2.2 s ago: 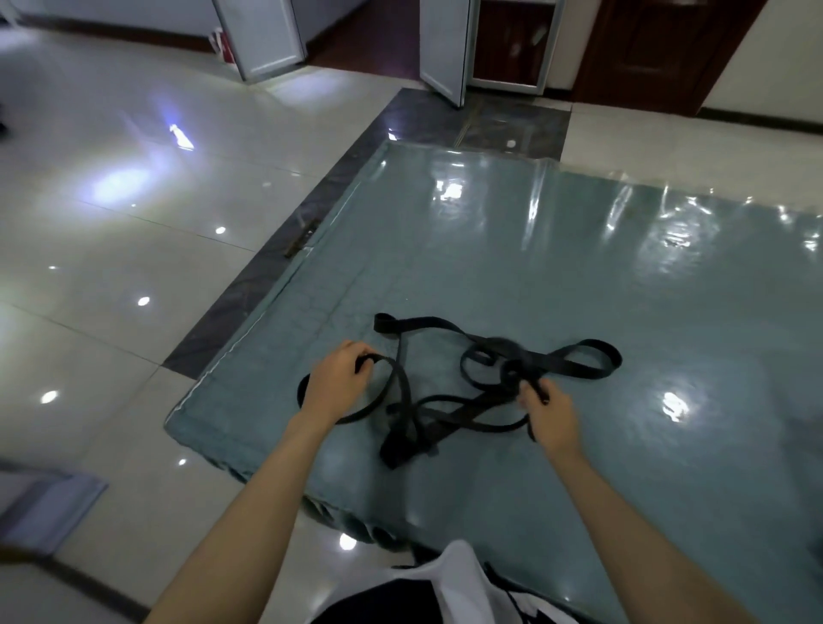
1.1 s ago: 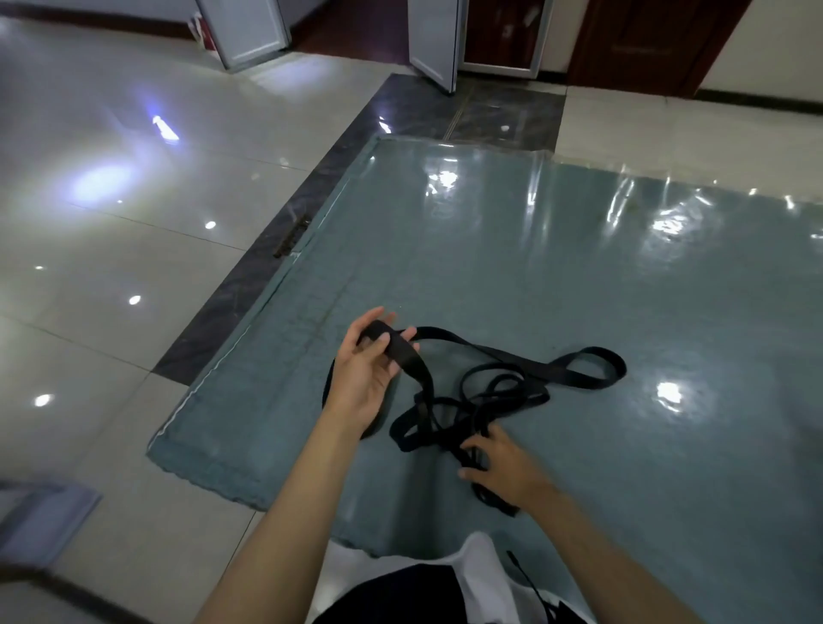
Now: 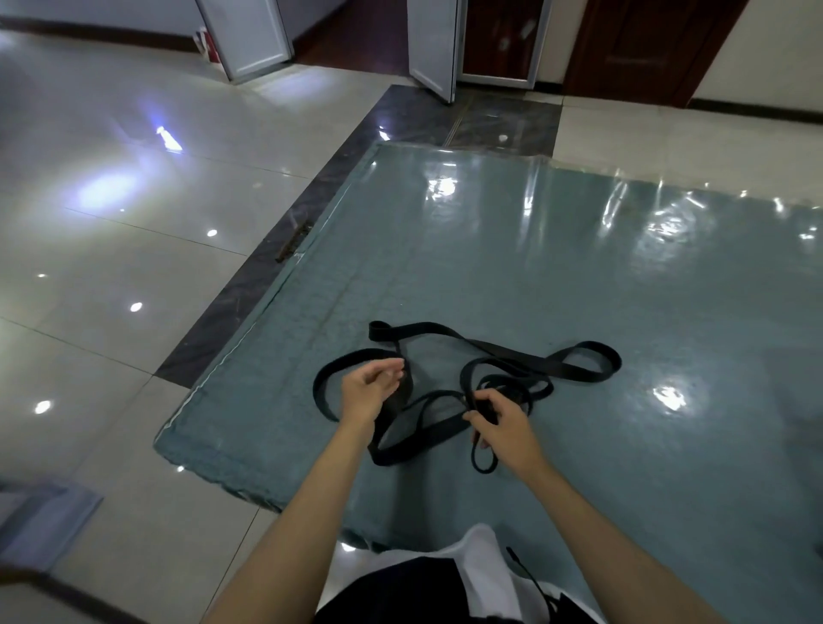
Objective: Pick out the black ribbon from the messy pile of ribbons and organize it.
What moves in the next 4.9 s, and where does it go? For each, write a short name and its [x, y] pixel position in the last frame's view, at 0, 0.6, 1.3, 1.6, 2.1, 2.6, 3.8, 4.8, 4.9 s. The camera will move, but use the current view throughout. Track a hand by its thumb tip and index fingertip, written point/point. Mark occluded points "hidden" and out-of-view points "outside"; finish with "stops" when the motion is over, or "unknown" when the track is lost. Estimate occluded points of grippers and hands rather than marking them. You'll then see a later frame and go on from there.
black ribbon bundle: [463, 392] [461, 412] [458, 407] [460, 400] [500, 388] [488, 392] [510, 380] [503, 389] [504, 391]
left hand: [390, 376]/[401, 367] [386, 426]/[372, 442] [387, 390]/[372, 400] [379, 441]/[364, 418] [418, 469]/[405, 412] [389, 424]/[393, 395] [449, 366]/[448, 368] [445, 390]/[450, 384] [445, 391]/[450, 381]
right hand: [469, 413]/[468, 405] [471, 457]/[467, 446] [489, 413]/[488, 396] [524, 346]/[531, 327] [621, 337]/[641, 314] [519, 417]/[535, 379] [504, 401]/[534, 370] [509, 390]/[555, 371] [508, 386]/[551, 370]

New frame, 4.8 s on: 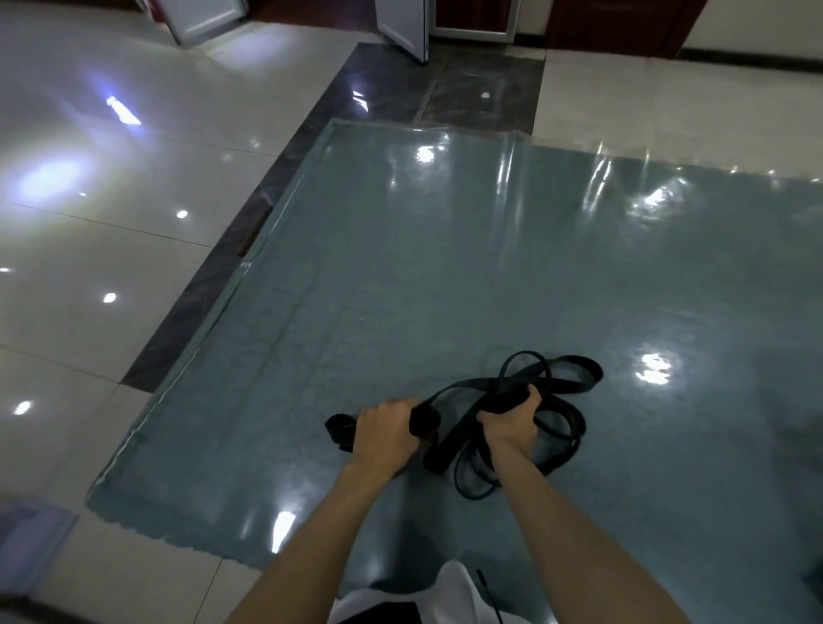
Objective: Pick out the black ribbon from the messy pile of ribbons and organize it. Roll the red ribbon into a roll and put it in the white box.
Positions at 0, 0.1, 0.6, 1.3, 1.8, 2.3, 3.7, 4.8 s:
black ribbon bundle: [473, 418] [474, 420] [536, 463] outside outside outside outside outside
left hand: [408, 426]/[413, 418] [408, 427]/[414, 413] [467, 453]/[461, 404] outside outside outside outside outside
right hand: [480, 415]/[531, 390] [479, 411]/[526, 390] [580, 451]/[645, 415] outside unknown

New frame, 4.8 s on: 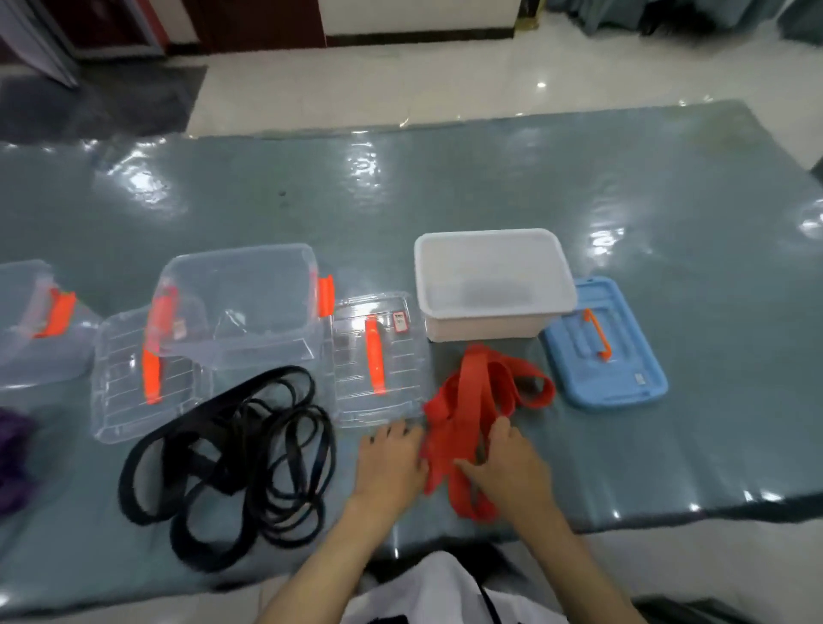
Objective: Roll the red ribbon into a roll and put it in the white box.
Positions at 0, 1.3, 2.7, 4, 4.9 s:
red ribbon: [476, 418] [499, 387] [528, 351] [549, 360] [554, 360]
left hand: [425, 458]/[421, 431] [518, 366]/[505, 349] [563, 320]/[551, 287] [593, 297]/[601, 250] [591, 229]/[585, 182]
right hand: [457, 460]/[494, 434] [539, 327]/[522, 322] [583, 287]/[577, 286] [643, 285]/[614, 249] [631, 243]/[619, 234]

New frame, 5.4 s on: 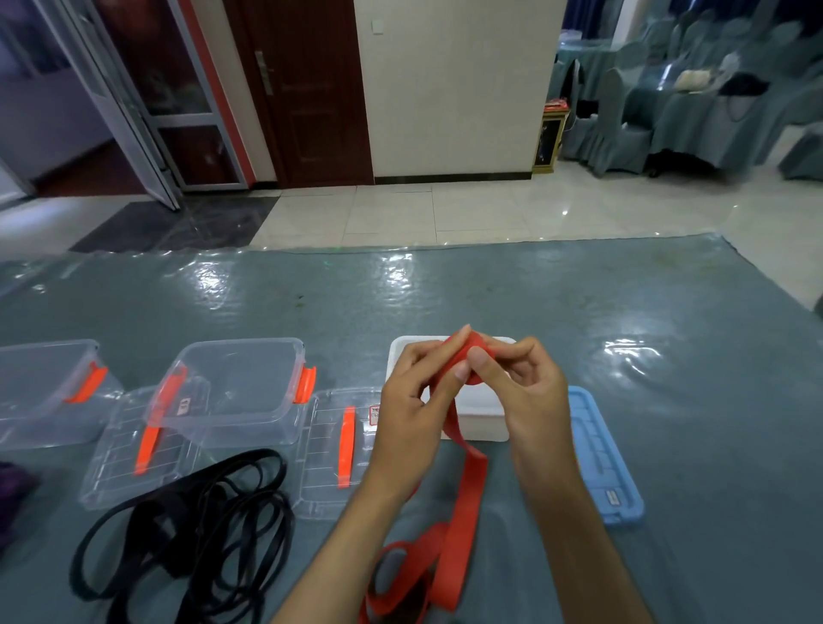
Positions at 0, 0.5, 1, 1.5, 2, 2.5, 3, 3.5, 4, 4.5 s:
red ribbon: [460, 450] [449, 444] [447, 437] [448, 415] [460, 400] [465, 403] [454, 393] [449, 387] [459, 378] [441, 362]
left hand: [460, 360]/[461, 325] [467, 389]/[454, 359] [462, 380]/[459, 362] [458, 352]/[431, 308] [465, 344]/[454, 316] [485, 369]/[457, 322] [466, 344]/[440, 305] [458, 350]/[431, 296] [461, 343]/[448, 307] [447, 324]/[434, 302]
right hand: [473, 355]/[486, 357] [488, 370]/[492, 338] [473, 373]/[478, 349] [468, 375]/[486, 360] [485, 345]/[498, 351] [496, 345]/[502, 339] [484, 326]/[490, 326] [485, 347]/[492, 345] [502, 328]/[509, 330] [470, 329]/[483, 329]

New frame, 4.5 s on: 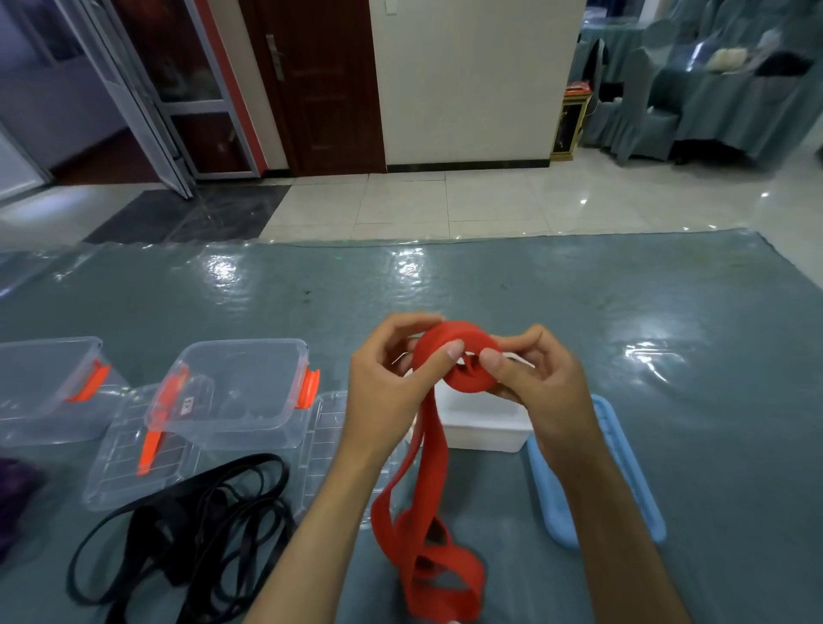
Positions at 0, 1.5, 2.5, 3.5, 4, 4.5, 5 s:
red ribbon: [447, 386] [485, 362] [474, 427] [474, 410] [475, 409] [465, 406] [455, 408]
left hand: [456, 344]/[441, 318] [475, 349]/[465, 309] [470, 406]/[448, 345] [464, 399]/[448, 352] [456, 392]/[440, 344] [447, 386]/[444, 334] [460, 380]/[448, 347]
right hand: [481, 351]/[496, 349] [520, 342]/[528, 319] [519, 413]/[535, 379] [500, 395]/[519, 337] [521, 382]/[523, 351] [497, 399]/[519, 375] [474, 400]/[510, 378]

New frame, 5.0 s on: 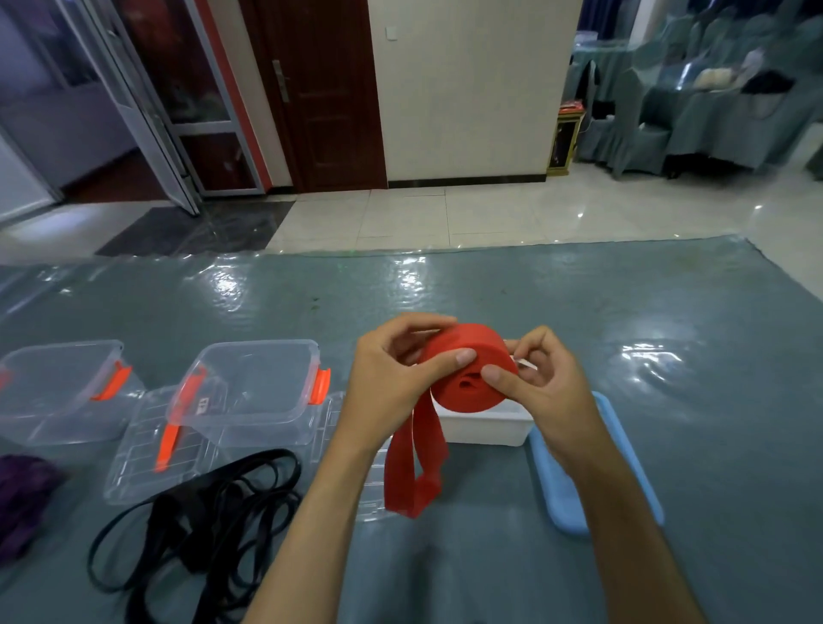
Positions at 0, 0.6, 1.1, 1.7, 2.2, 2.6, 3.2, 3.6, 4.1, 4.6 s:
red ribbon: [463, 380] [467, 367] [483, 367] [503, 381] [554, 379] [534, 381] [502, 396] [500, 405] [490, 401] [487, 392]
left hand: [467, 354]/[455, 326] [467, 354]/[444, 311] [448, 424]/[438, 381] [438, 492]/[436, 470] [418, 526]/[428, 494] [398, 492]/[388, 479] [394, 445]/[400, 410] [473, 408]/[468, 374] [462, 397]/[457, 352] [463, 396]/[459, 357]
right hand: [479, 371]/[511, 353] [500, 341]/[495, 309] [492, 354]/[509, 312] [521, 366]/[545, 331] [577, 360]/[600, 340] [550, 364]/[575, 339] [512, 387]/[524, 340] [514, 398]/[521, 351] [501, 393]/[521, 358] [516, 389]/[523, 340]

